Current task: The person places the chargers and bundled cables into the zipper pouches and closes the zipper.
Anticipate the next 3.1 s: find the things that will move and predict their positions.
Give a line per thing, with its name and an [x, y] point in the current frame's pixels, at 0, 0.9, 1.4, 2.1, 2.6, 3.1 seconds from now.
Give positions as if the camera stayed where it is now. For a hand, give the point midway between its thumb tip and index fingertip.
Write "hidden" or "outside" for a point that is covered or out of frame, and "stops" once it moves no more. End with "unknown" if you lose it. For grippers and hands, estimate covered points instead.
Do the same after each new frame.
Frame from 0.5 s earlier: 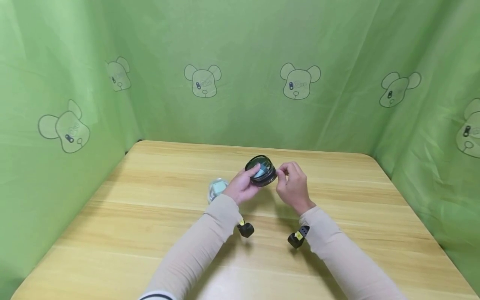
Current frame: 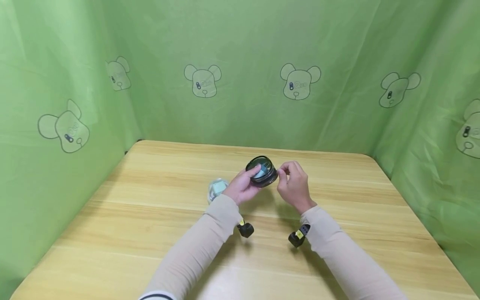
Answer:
round black zipper pouch with clear lid: [262, 171] [262, 172] [262, 174] [267, 186] [270, 194] [270, 200]
left hand: [273, 164] [273, 165] [272, 165] [277, 179] [279, 187] [278, 192]
right hand: [292, 171] [292, 171] [293, 174] [300, 177] [304, 178] [303, 182]

